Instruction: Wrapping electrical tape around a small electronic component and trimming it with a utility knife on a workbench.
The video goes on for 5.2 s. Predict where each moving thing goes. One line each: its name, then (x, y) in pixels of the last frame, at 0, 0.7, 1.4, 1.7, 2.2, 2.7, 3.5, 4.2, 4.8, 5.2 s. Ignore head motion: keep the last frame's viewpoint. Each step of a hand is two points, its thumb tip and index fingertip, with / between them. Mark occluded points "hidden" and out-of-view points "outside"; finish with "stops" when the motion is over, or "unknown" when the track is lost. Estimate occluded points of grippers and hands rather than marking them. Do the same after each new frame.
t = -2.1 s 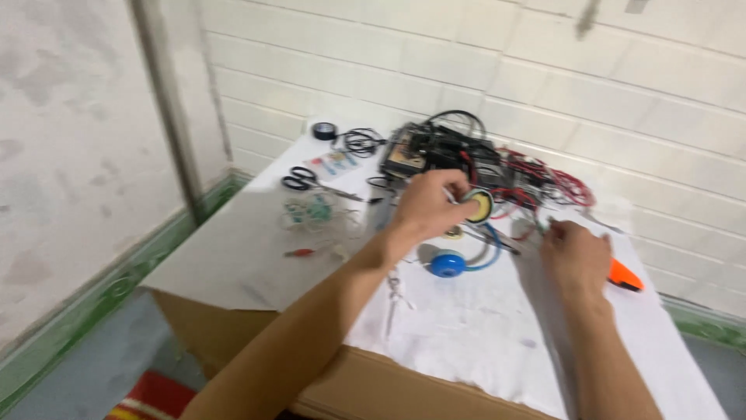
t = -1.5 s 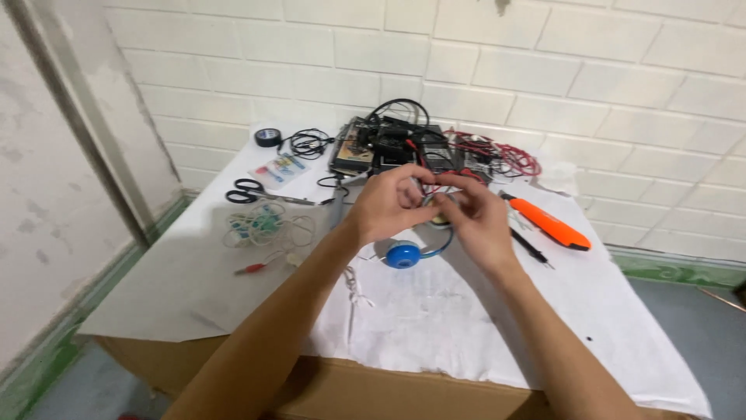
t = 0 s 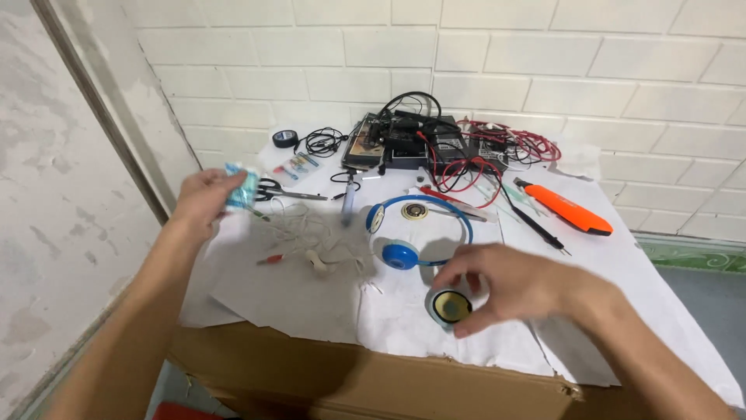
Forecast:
light blue headphone ear cup: (450, 308) (457, 295) (457, 295) (457, 295) (457, 295) (457, 295) (457, 295) (457, 295) (453, 172) (439, 185)
yellow foam ring: (451, 307) (457, 294) (457, 294) (457, 294) (457, 294) (457, 294) (457, 294) (457, 294) (453, 172) (440, 185)
clear bag of green cotton swabs: (239, 188) (443, 161) (438, 187) (447, 206) (446, 204) (443, 199) (246, 144) (215, 243) stops
green cotton swab: hidden hidden hidden hidden hidden hidden (490, 168) (508, 177) (500, 169) (461, 197)
left hand: (253, 172)/(237, 176) (466, 196)/(456, 131) (458, 213)/(456, 163) (466, 231)/(471, 179) (471, 226)/(474, 171) (469, 228)/(470, 168) (290, 149)/(238, 115) (495, 330)/(440, 272) (456, 198)/(465, 148) (451, 204)/(451, 156)
right hand: (455, 331)/(437, 292) (467, 175)/(465, 157) (471, 197)/(466, 182) (462, 209)/(457, 193) (469, 206)/(467, 191) (464, 198)/(469, 183) (496, 181)/(493, 171) (511, 193)/(506, 174) (508, 176)/(504, 168) (463, 201)/(461, 191)

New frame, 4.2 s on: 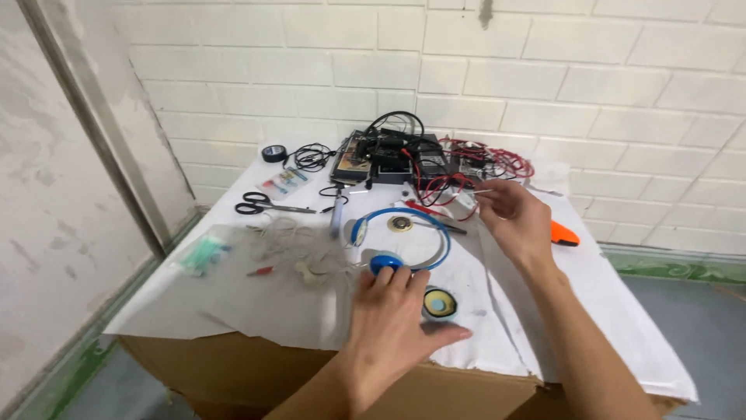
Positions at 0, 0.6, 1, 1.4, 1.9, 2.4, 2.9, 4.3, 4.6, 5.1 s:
light blue headphone ear cup: (439, 304) (433, 187) (420, 199) (418, 199) (421, 202) (424, 208) (430, 206) (339, 164) (334, 166) (344, 166)
yellow foam ring: (439, 303) (433, 188) (420, 199) (418, 199) (421, 202) (427, 210) (431, 208) (342, 164) (337, 166) (344, 166)
green cotton swab: (483, 192) (476, 184) (438, 211) (435, 212) (434, 213) (443, 204) (453, 197) (533, 255) (524, 265) (510, 282)
left hand: (472, 335)/(422, 281) (436, 212)/(443, 165) (432, 217)/(431, 173) (430, 217)/(428, 175) (429, 219)/(434, 177) (426, 219)/(439, 180) (427, 222)/(439, 178) (344, 145)/(345, 142) (328, 154)/(325, 147) (354, 162)/(344, 150)
right hand: (486, 207)/(481, 190) (482, 191)/(479, 184) (442, 214)/(440, 205) (441, 214)/(438, 206) (441, 214)/(438, 207) (440, 215)/(443, 199) (456, 195)/(459, 204) (525, 235)/(522, 234) (415, 253)/(418, 250) (415, 282)/(416, 244)

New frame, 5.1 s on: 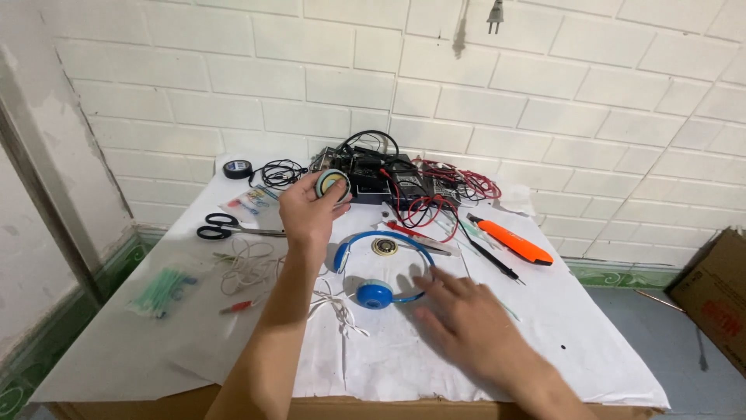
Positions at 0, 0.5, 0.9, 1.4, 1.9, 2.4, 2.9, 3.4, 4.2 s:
light blue headphone ear cup: (333, 187) (271, 175) (281, 168) (419, 180) (422, 205) (427, 198) (427, 199) (409, 204) (441, 212)
yellow foam ring: (333, 187) (271, 175) (280, 168) (419, 180) (424, 204) (429, 196) (431, 200) (412, 207) (443, 218)
light blue pen-shaped craft knife: hidden (319, 239) (350, 182) (468, 187) (467, 229) (472, 226) (470, 231) (472, 234) (474, 216)
left hand: (344, 183)/(330, 170) (276, 165)/(272, 155) (279, 162)/(274, 150) (416, 184)/(425, 157) (425, 202)/(431, 179) (425, 185)/(435, 177) (432, 193)/(439, 182) (416, 196)/(414, 187) (446, 208)/(447, 196)
right hand: (415, 311)/(410, 269) (322, 222)/(330, 219) (350, 201)/(354, 174) (471, 206)/(456, 171) (447, 234)/(430, 207) (449, 235)/(435, 207) (445, 235)/(430, 207) (455, 232)/(440, 208) (458, 216)/(457, 200)

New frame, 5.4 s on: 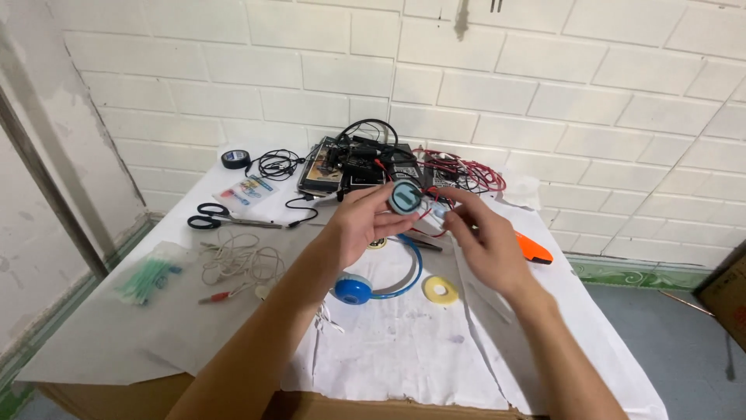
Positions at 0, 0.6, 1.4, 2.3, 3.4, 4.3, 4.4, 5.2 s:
light blue headphone ear cup: (404, 197) (419, 193) (418, 187) (418, 205) (401, 202) (408, 201) (407, 202) (408, 194)
light blue pen-shaped craft knife: (441, 213) (440, 229) (447, 227) (441, 235) (439, 232) (438, 226) (438, 226) (428, 237)
left hand: (395, 181)/(407, 188) (408, 187)/(416, 173) (412, 197)/(409, 162) (404, 185)/(429, 174) (399, 182)/(413, 162) (400, 181)/(429, 176) (399, 179)/(430, 175) (403, 181)/(409, 160)
right hand: (450, 218)/(439, 189) (430, 231)/(420, 209) (439, 226)/(428, 205) (428, 235)/(416, 212) (428, 226)/(418, 203) (427, 222)/(419, 191) (428, 222)/(420, 193) (418, 234)/(407, 211)

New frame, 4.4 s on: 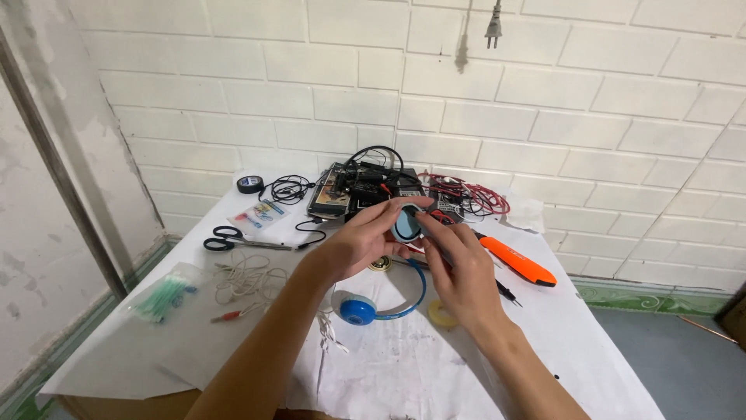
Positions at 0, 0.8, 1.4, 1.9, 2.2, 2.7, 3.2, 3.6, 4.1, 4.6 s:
light blue pen-shaped craft knife: (437, 247) (428, 258) (432, 253) (437, 256) (434, 259) (424, 250) (432, 255) (434, 254) (426, 260) (434, 257)
left hand: (399, 202)/(428, 199) (403, 204)/(409, 184) (398, 213)/(413, 191) (411, 217)/(420, 199) (413, 219)/(418, 195) (410, 217)/(416, 186) (403, 209)/(425, 189) (400, 199)/(436, 204) (383, 192)/(424, 222) (411, 206)/(416, 211)
right hand: (427, 244)/(420, 215) (419, 255)/(408, 233) (424, 251)/(419, 227) (428, 250)/(421, 229) (422, 253)/(414, 235) (420, 251)/(407, 232) (432, 244)/(407, 226) (433, 240)/(411, 222) (424, 246)/(401, 232) (432, 243)/(415, 226)

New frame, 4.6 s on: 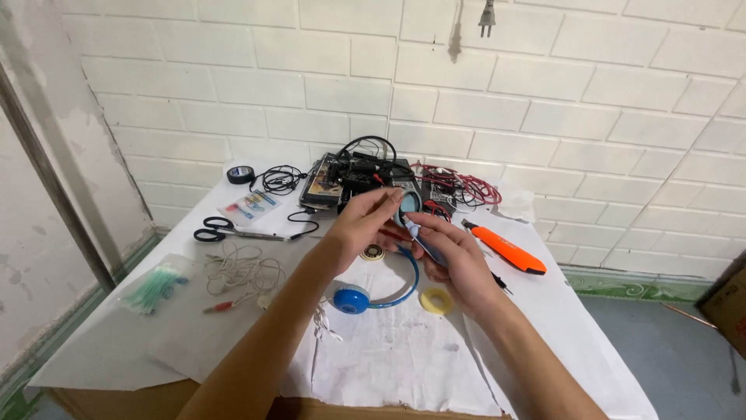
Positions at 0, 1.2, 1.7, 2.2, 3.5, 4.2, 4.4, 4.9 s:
light blue headphone ear cup: (409, 208) (403, 224) (402, 228) (404, 224) (410, 215) (403, 226) (396, 225) (402, 218)
light blue pen-shaped craft knife: (427, 244) (431, 251) (428, 256) (434, 252) (437, 252) (436, 252) (425, 260) (421, 255)
left hand: (404, 193)/(410, 199) (403, 218)/(411, 203) (407, 221)/(417, 208) (408, 238)/(415, 207) (409, 226)/(418, 227) (409, 250)/(417, 212) (403, 252)/(413, 205) (411, 217)/(421, 203)
right hand: (425, 230)/(408, 213) (433, 239)/(412, 226) (428, 245)/(407, 236) (433, 241)/(414, 224) (435, 242)/(418, 223) (434, 241)/(415, 225) (423, 252)/(403, 238) (421, 249)/(404, 235)

